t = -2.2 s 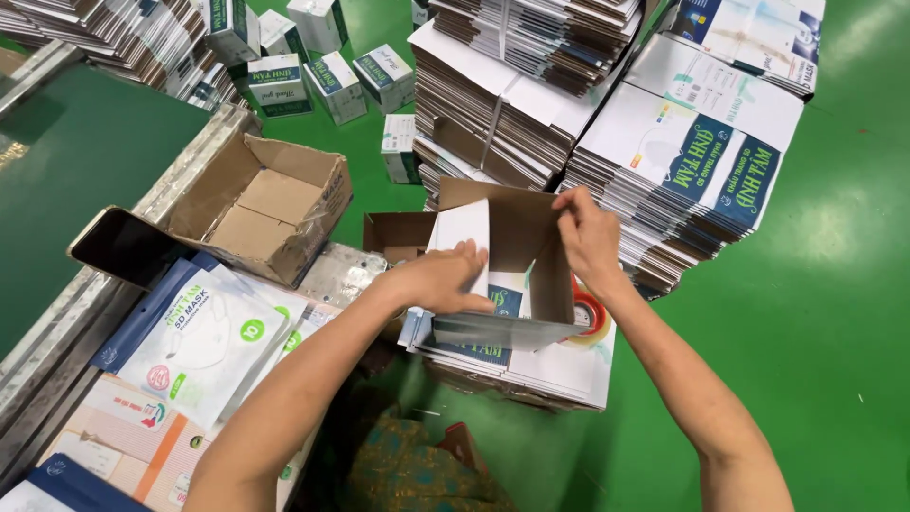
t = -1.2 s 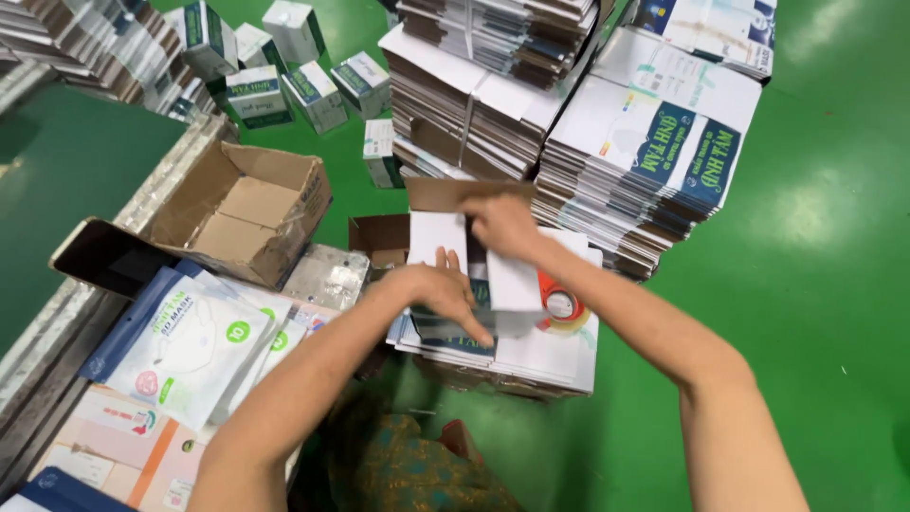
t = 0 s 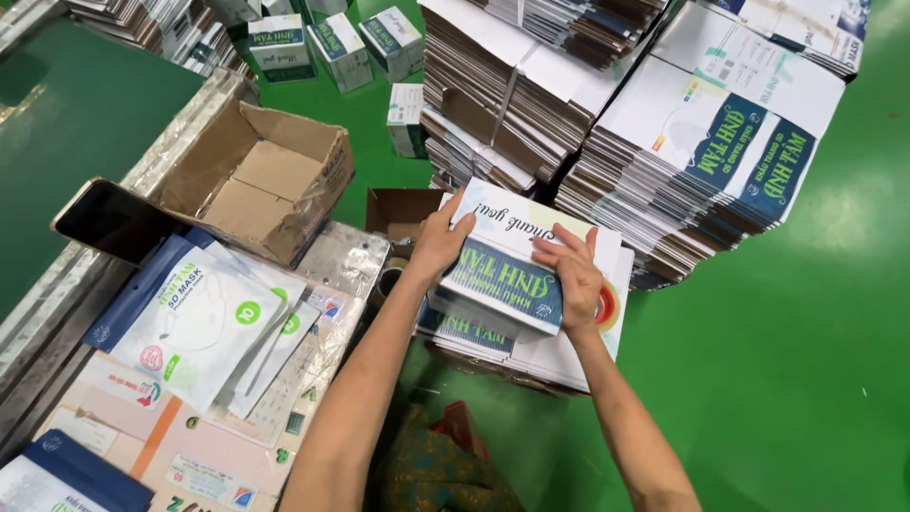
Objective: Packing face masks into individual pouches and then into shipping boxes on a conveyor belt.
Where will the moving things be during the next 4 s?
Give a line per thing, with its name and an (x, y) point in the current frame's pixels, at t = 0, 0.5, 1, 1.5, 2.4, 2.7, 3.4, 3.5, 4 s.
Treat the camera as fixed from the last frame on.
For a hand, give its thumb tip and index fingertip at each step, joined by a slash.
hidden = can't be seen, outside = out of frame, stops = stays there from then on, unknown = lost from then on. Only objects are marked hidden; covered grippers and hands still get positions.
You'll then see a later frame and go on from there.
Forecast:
white and blue printed cardboard box: (509, 259) (510, 263) (507, 265) (500, 279) (505, 276) (509, 277) (547, 274) (542, 265) (542, 259)
orange tape dispenser: (604, 304) (590, 301) (642, 251) (505, 233) (500, 226) (506, 226) (666, 321) (624, 316) (595, 264)
left hand: (473, 220)/(463, 188) (470, 219)/(457, 186) (467, 218)/(457, 187) (443, 213)/(455, 222) (448, 237)/(449, 222) (449, 251)/(410, 214) (479, 260)/(520, 229) (485, 267)/(524, 239) (490, 311)/(525, 244)
right hand: (553, 261)/(531, 256) (556, 316)/(578, 294) (672, 275)/(667, 258) (544, 222)/(533, 224) (515, 207)/(517, 216) (517, 214)/(517, 222) (657, 321)/(684, 332) (595, 323)/(624, 319) (593, 273)/(607, 248)

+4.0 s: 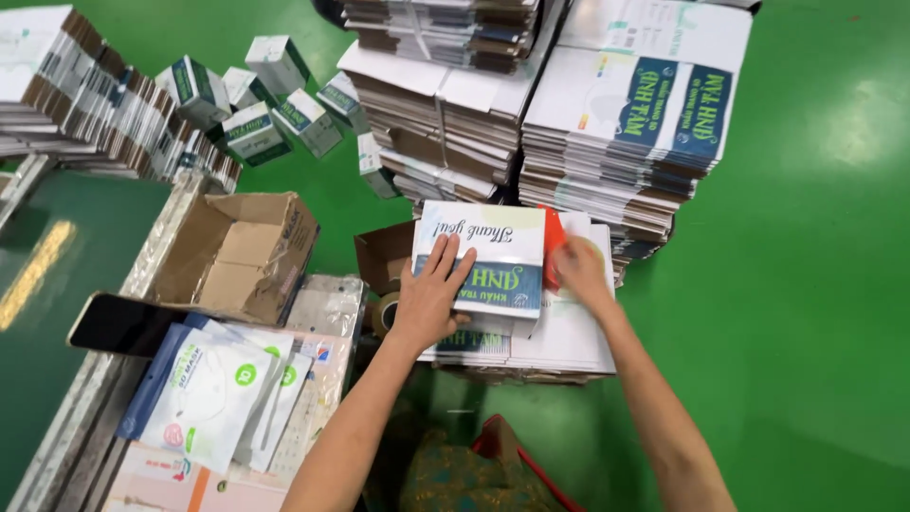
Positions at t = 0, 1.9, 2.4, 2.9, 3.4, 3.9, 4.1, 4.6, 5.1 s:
white and blue printed cardboard box: (481, 262) hidden hidden hidden (385, 352) stops
left hand: (462, 322)/(472, 251) outside outside outside outside outside outside outside outside

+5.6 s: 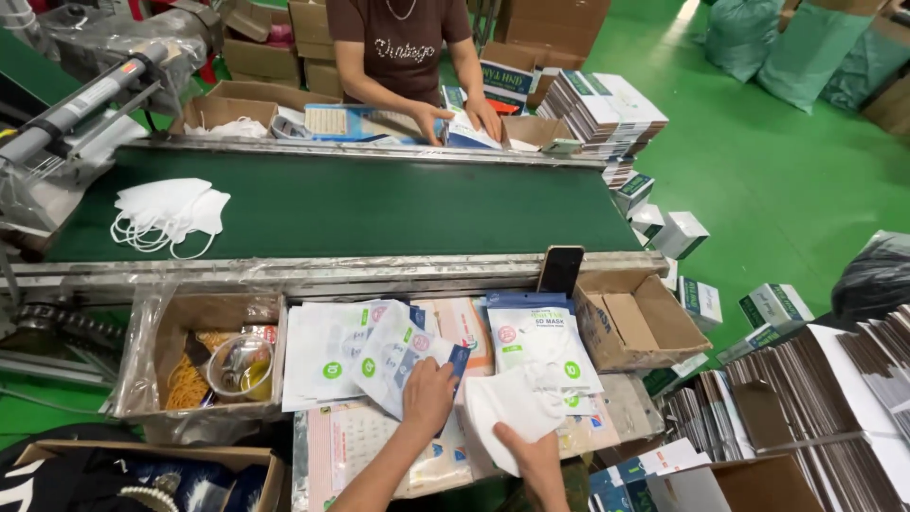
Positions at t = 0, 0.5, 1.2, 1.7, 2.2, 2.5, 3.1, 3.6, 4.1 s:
white and blue printed cardboard box: (718, 488) (718, 488) (718, 488) (718, 488) (718, 488) (718, 488) (718, 488) (718, 488) outside
bunch of white face masks: (512, 410) (489, 397) (504, 416) hidden hidden hidden hidden hidden hidden
white and blue mask pouch: (407, 363) (436, 400) (472, 441) (505, 447) (527, 335) (528, 334) hidden hidden hidden
stack of filled mask pouches: (540, 344) (540, 344) (540, 344) (540, 344) (540, 344) (528, 349) (533, 377) (651, 420) outside
left hand: (453, 380)/(450, 376) (460, 376)/(459, 341) (501, 439)/(501, 407) (516, 438)/(511, 427) (495, 298)/(482, 270) (505, 317)/(497, 324) (501, 426)/(478, 314) (595, 440)/(582, 338) outside
right hand: (500, 426)/(514, 399) (488, 407)/(502, 381) (517, 443)/(516, 427) (526, 444)/(536, 440) (530, 356)/(584, 307) (535, 345)/(577, 331) (526, 434)/(571, 365) (638, 467)/(659, 449) outside

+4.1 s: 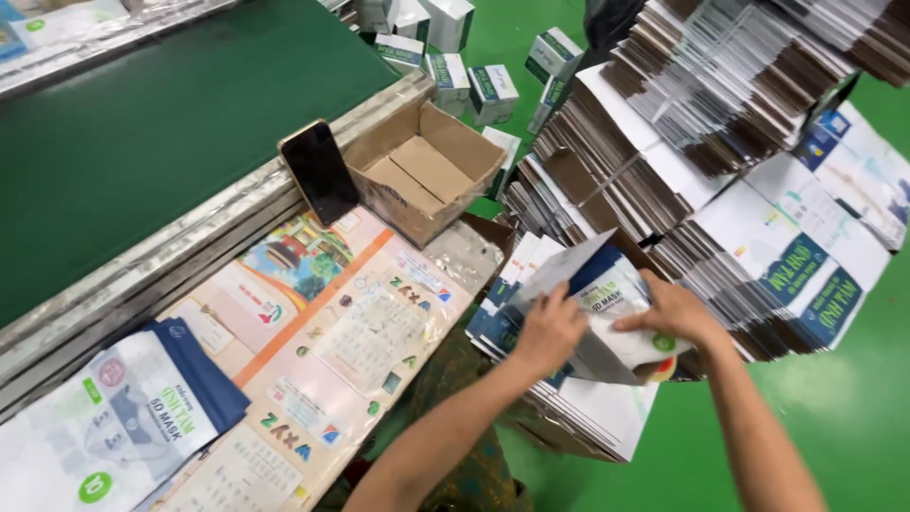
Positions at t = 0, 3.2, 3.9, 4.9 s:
stack of filled mask pouches: (620, 303) hidden (592, 307) (592, 307)
bunch of white face masks: hidden outside (375, 252) (362, 323)
left hand: (576, 327)/(579, 318) outside (333, 354)/(308, 315) (355, 361)/(295, 295)
right hand: (618, 320)/(644, 275) (334, 309)/(324, 299) (384, 262)/(392, 224) (373, 349)/(357, 323)

